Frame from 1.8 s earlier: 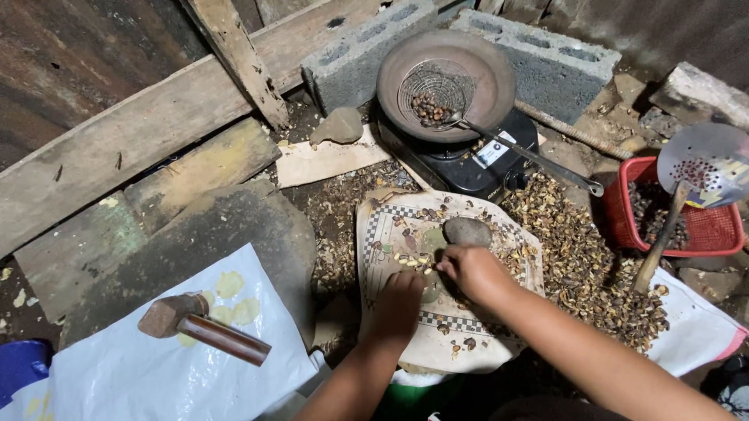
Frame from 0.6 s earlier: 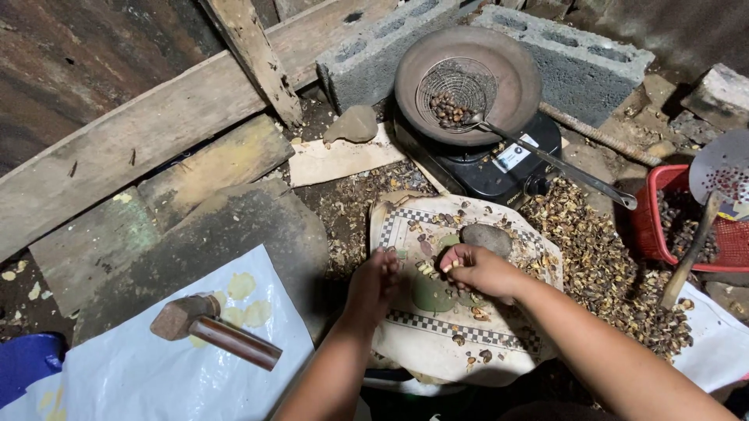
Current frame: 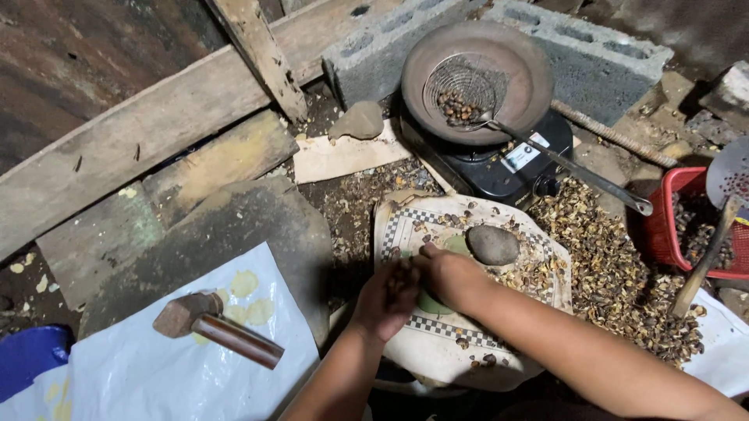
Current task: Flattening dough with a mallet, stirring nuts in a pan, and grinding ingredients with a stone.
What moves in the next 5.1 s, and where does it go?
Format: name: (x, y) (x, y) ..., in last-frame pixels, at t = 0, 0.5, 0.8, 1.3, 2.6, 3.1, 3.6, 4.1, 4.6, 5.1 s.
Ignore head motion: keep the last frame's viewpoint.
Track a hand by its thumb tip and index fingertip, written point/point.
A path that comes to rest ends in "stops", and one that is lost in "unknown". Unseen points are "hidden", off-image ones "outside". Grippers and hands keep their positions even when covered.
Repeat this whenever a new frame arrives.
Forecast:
mallet with brown handle: (208, 326) (208, 326) (208, 326) (208, 326) (213, 272) (175, 270) (149, 270) (177, 280) (161, 255) (49, 226)
handful of pale nut kernels: (400, 277) (394, 266) (385, 274) (262, 216) hidden hidden hidden hidden hidden hidden
left hand: (396, 255)/(404, 265) (386, 244)/(394, 249) (385, 253)/(389, 252) (268, 179)/(283, 191) (176, 293)/(170, 291) (170, 297)/(162, 293) (183, 290)/(174, 287) (175, 300)/(172, 299) (155, 314)/(149, 308) (182, 270)/(180, 266)
right hand: (420, 272)/(421, 259) (445, 268)/(444, 268) (419, 259)/(418, 250) (383, 216)/(381, 206) (223, 273)/(248, 252) (195, 280)/(214, 265) (167, 264)/(197, 254) (187, 279)/(220, 263) (183, 258)/(209, 246) (104, 235)/(125, 225)

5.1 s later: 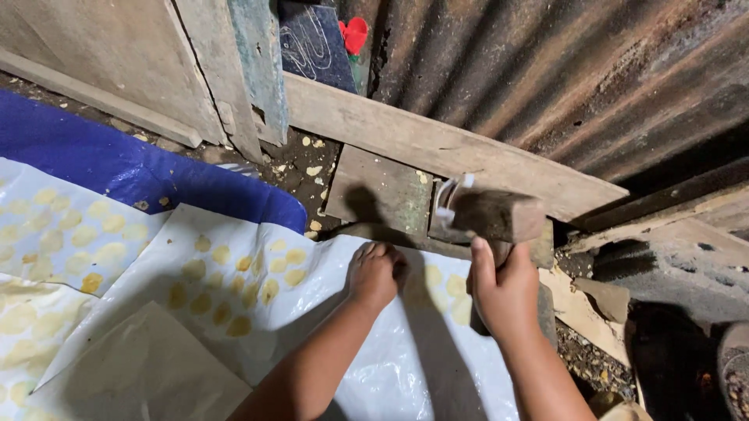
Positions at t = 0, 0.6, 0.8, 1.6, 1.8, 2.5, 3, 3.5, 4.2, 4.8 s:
mallet with brown handle: (496, 234) (472, 240) (488, 228) (433, 259) (477, 245) (458, 259) (422, 263) (458, 218) (444, 349) (430, 368)
left hand: (394, 270)/(393, 264) (380, 271)/(383, 257) (391, 268)/(391, 255) (382, 284)/(376, 281) (385, 280)/(378, 279) (367, 293)/(369, 271) (360, 296)/(357, 286) (374, 266)/(375, 237) (359, 280)/(348, 248) (360, 275)/(361, 234)
right hand: (472, 248)/(482, 253) (458, 250)/(470, 262) (465, 244)/(468, 252) (424, 261)/(440, 264) (458, 254)/(454, 282) (436, 276)/(446, 288) (408, 279)/(428, 280) (437, 239)/(445, 236) (429, 356)/(445, 356) outside/(622, 416)

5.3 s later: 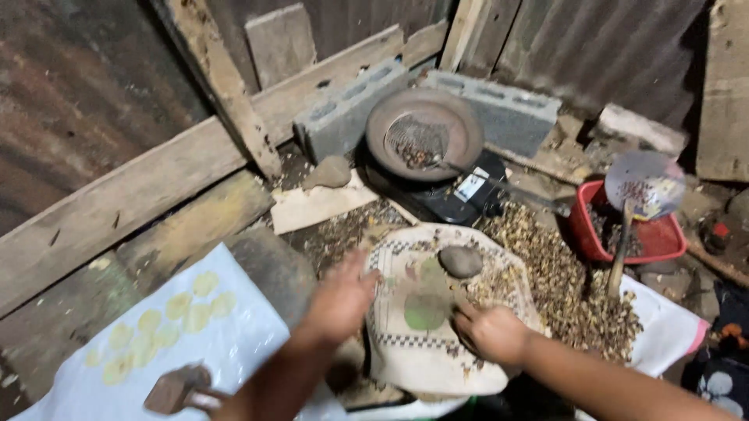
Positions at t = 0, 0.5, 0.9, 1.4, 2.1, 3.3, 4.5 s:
rounded gray grinding stone: (460, 261) (460, 261) (460, 261) (460, 261) hidden (474, 262) (448, 290)
long-handled wire skimmer: (455, 168) (439, 160) (450, 169) stops
left hand: (368, 297)/(373, 270) (442, 336)/(448, 333) (432, 320)/(434, 316) (435, 313)/(440, 307) (407, 290)/(415, 277) (437, 304)/(436, 297) (423, 301)/(424, 293)
right hand: (460, 331)/(458, 320) (498, 183)/(497, 179) (526, 193)/(530, 195) (509, 217)/(504, 207) (403, 156)/(421, 146) (469, 274)/(464, 255) (454, 300)/(450, 276)

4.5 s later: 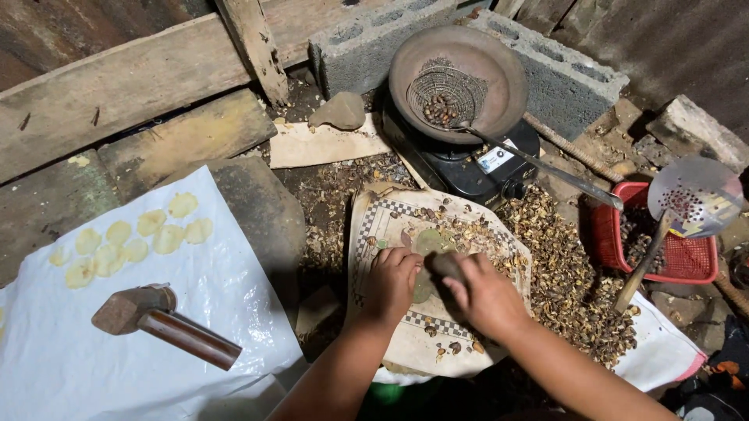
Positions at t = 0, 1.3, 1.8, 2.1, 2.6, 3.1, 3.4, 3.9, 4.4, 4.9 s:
rounded gray grinding stone: (446, 268) (443, 273) (442, 246) (431, 249) (424, 249) (423, 248) (417, 247) (413, 244) (394, 253) (404, 249)
left hand: (417, 269)/(420, 262) (416, 272)/(413, 263) (404, 266)/(408, 255) (403, 261)/(403, 256) (399, 267)/(401, 256) (395, 262)/(394, 259) (402, 264)/(395, 251) (395, 259)/(391, 254) (373, 264)/(378, 242) (399, 279)/(383, 245)
right hand: (449, 278)/(452, 251) (448, 285)/(448, 260) (441, 260)/(444, 235) (434, 264)/(437, 242) (428, 262)/(426, 234) (425, 268)/(428, 241) (421, 263)/(418, 234) (416, 259)/(420, 238) (403, 265)/(398, 240) (409, 261)/(410, 237)

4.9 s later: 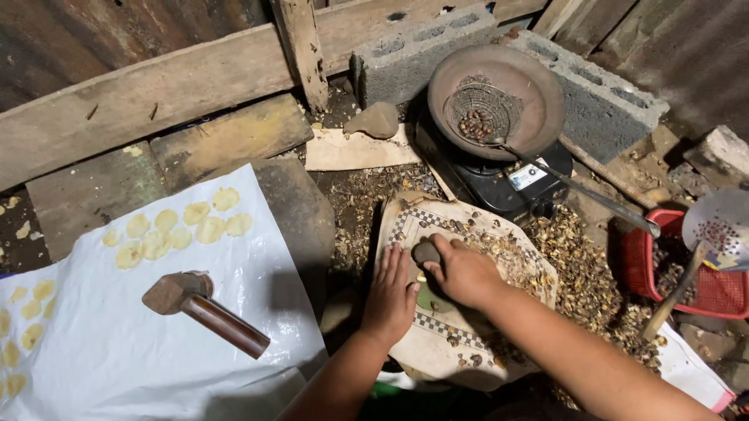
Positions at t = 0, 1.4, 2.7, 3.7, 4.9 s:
rounded gray grinding stone: (427, 253) (521, 274) stops
left hand: (421, 282)/(406, 247) (435, 324)/(402, 262) (419, 280)/(423, 268) (422, 303)/(427, 299) (402, 255)/(407, 262)
right hand: (432, 265)/(434, 241) (429, 265)/(418, 260) (485, 277)/(488, 277) (462, 280)/(463, 279) (465, 293)/(470, 285)

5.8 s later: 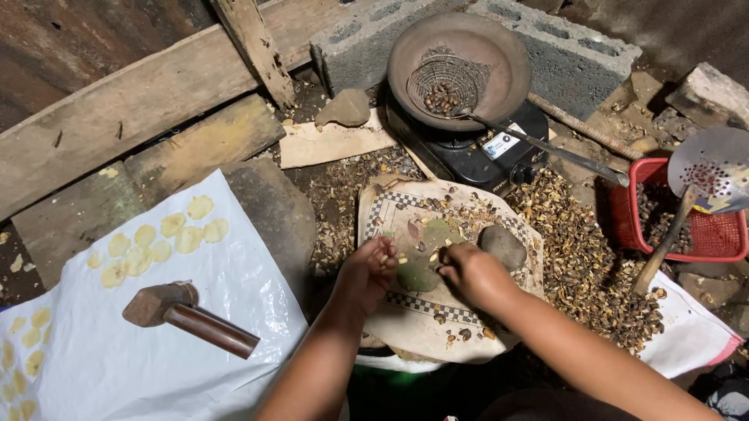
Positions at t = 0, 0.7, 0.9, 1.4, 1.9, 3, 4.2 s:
mallet with brown handle: (183, 316) (183, 316) (183, 316) (183, 316) (183, 316) (200, 229) (195, 230)
handful of roasted nuts: (385, 258) hidden hidden hidden (136, 196) hidden hidden
left hand: (380, 235)/(386, 240) (402, 268)/(409, 265) (407, 273)/(412, 265) (378, 232)/(401, 223) (153, 174)/(167, 175) (205, 257)/(202, 256) (185, 274)/(178, 269)
right hand: (449, 271)/(452, 264) (442, 257)/(435, 253) (428, 229)/(424, 224) (410, 247)/(406, 248) (382, 222)/(369, 212) (234, 241)/(245, 213) (223, 242)/(245, 222)

